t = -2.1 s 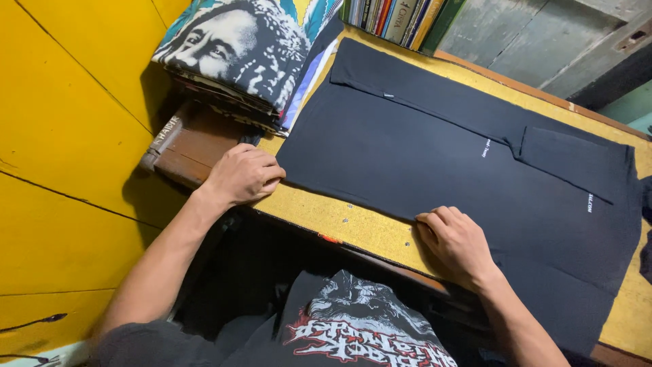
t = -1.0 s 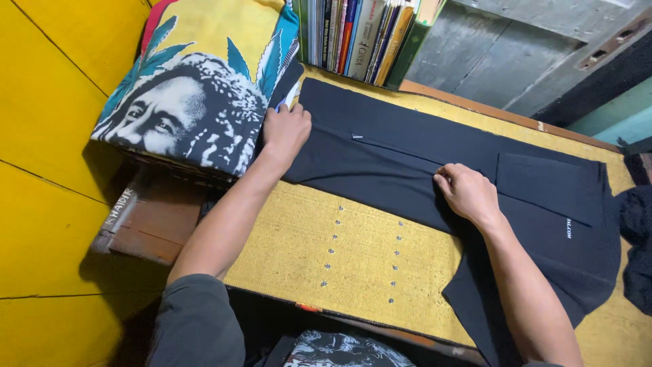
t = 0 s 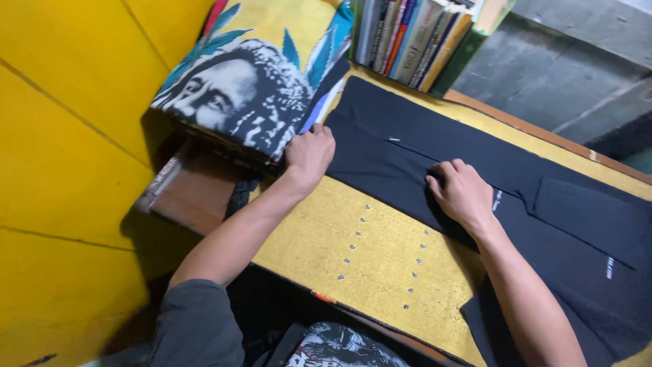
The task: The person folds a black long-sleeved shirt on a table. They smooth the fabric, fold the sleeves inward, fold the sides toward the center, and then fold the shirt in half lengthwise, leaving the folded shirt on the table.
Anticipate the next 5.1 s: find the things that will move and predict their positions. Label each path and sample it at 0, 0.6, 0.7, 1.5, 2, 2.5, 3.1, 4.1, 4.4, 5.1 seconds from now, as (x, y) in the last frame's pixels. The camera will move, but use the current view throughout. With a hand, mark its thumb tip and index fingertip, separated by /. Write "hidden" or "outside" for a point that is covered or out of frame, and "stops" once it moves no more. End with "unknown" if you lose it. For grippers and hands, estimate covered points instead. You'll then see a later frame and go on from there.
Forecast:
black shirt with small white lettering: (474, 178) (461, 190) (463, 188) (476, 189) (480, 203) (489, 210) (497, 210) (491, 200) (487, 196) (483, 191)
left hand: (319, 134)/(319, 136) (305, 149)/(308, 145) (306, 150)/(308, 146) (332, 156)/(334, 158) (486, 316)/(490, 300) (514, 352)/(516, 346) (601, 311)/(596, 302) (483, 194)/(482, 192) (452, 192)/(452, 187) (446, 177)/(437, 172)
right hand: (431, 179)/(437, 173) (346, 130)/(353, 123) (342, 126)/(348, 120) (433, 143)/(436, 141) (621, 317)/(623, 310) outside outside/(622, 366) (607, 249)/(608, 237) (529, 222)/(528, 220) (534, 215)/(538, 212)

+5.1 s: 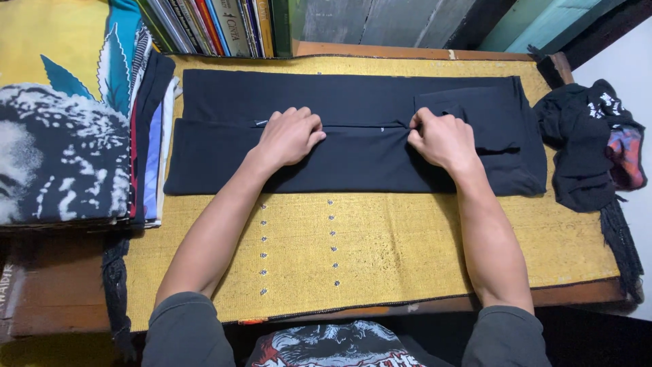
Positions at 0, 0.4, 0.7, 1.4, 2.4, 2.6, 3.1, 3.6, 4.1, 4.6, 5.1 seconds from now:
black shirt with small white lettering: (362, 133) (356, 129) (350, 125) (347, 131) (339, 134) (337, 134) (344, 129) (336, 128) (343, 130) (352, 132) (352, 142)
left hand: (321, 136)/(313, 135) (318, 131)/(308, 130) (304, 122)/(291, 121) (188, 122)/(187, 120) (222, 167)/(208, 141) (205, 141)/(206, 127) (186, 105)/(187, 105) (229, 140)/(224, 120) (216, 139)/(199, 118) (328, 151)/(331, 130) (480, 168)/(483, 165)
right hand: (415, 134)/(418, 129) (411, 126)/(413, 120) (391, 124)/(393, 116) (303, 128)/(307, 124) (270, 159)/(268, 148) (262, 159)/(253, 143) (242, 154)/(233, 133) (242, 152)/(236, 127) (242, 157)/(239, 130) (417, 137)/(414, 115) (560, 176)/(562, 169)

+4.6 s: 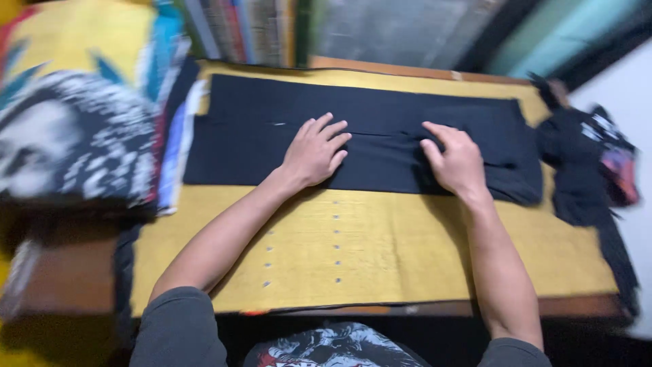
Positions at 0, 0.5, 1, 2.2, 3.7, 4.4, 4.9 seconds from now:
black shirt with small white lettering: (367, 138) (365, 150) (368, 146) (368, 146) (381, 143) (372, 142) (372, 142)
left hand: (344, 154)/(348, 135) (484, 178)/(487, 176) (502, 155)/(501, 152) (489, 142)/(490, 132) (464, 79)/(455, 79) (472, 213)/(478, 182) (508, 229)/(517, 196)
right hand: (427, 145)/(425, 125) (559, 191)/(561, 185) (540, 195)/(538, 194) (550, 201)/(546, 202) (498, 175)/(500, 173) (527, 179)/(535, 167) (546, 193)/(544, 199)

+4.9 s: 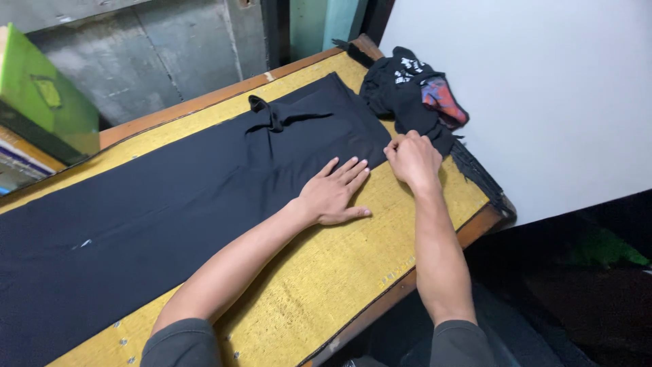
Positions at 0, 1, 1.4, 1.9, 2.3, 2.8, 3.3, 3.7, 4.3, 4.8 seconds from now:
black shirt with small white lettering: (204, 199) (200, 205) (198, 203) (202, 196) (188, 196) (198, 198) (200, 207) (204, 203) (198, 204) (208, 205)
left hand: (371, 213)/(366, 171) (334, 195)/(338, 169) (321, 204)/(316, 176) (235, 265)/(223, 225) (219, 231)/(212, 200) (214, 227)/(199, 200) (298, 228)/(295, 189) (319, 223)/(311, 186) (314, 245)/(309, 198) (327, 244)/(320, 199)
right hand: (391, 149)/(394, 153) (362, 149)/(356, 134) (331, 161)/(335, 136) (332, 160)/(338, 132) (233, 207)/(218, 183) (245, 204)/(235, 179) (325, 189)/(327, 160) (360, 165)/(356, 146) (354, 169)/(354, 144) (374, 163)/(365, 143)

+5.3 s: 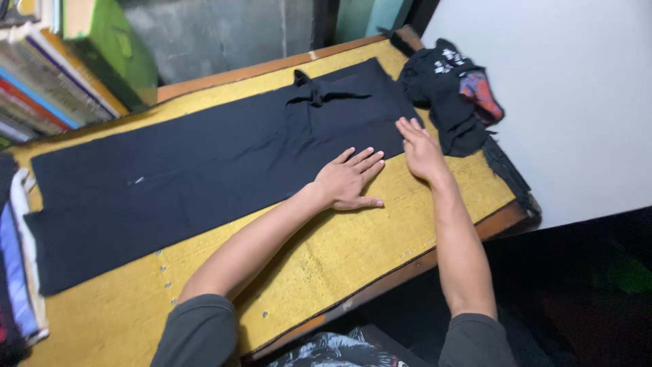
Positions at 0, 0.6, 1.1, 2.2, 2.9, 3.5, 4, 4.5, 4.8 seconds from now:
black shirt with small white lettering: (239, 158) (237, 156) (239, 155) (234, 146) (230, 140) (224, 136) (223, 136) (222, 134) (220, 147)
left hand: (382, 204)/(380, 162) (271, 201)/(270, 171) (277, 206)/(265, 172) (282, 178)/(273, 146) (224, 175)/(222, 151) (184, 190)/(174, 167) (184, 191)/(174, 168) (179, 191)/(168, 167) (151, 219)/(136, 189)
right hand: (407, 142)/(396, 122) (354, 152)/(352, 132) (332, 181)/(337, 147) (299, 150)/(299, 122) (267, 153)/(264, 126) (218, 173)/(217, 144) (224, 174)/(225, 147) (221, 176)/(221, 148) (226, 182)/(223, 152)

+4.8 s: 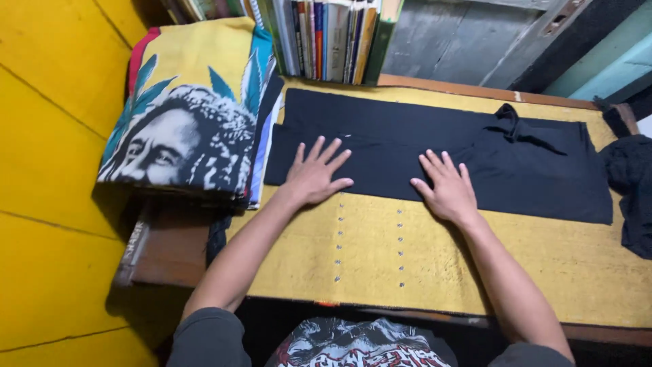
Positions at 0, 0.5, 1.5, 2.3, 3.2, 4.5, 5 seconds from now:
left hand: (351, 181)/(346, 154) (305, 162)/(305, 143) (310, 162)/(302, 142) (338, 166)/(340, 145) (398, 149)/(395, 142) (452, 179)/(456, 162) (453, 177)/(454, 158)
right hand: (414, 182)/(421, 158) (327, 181)/(329, 153) (388, 172)/(399, 147) (441, 178)/(445, 159) (445, 155)/(447, 151) (477, 161)/(476, 150) (470, 164)/(467, 148)

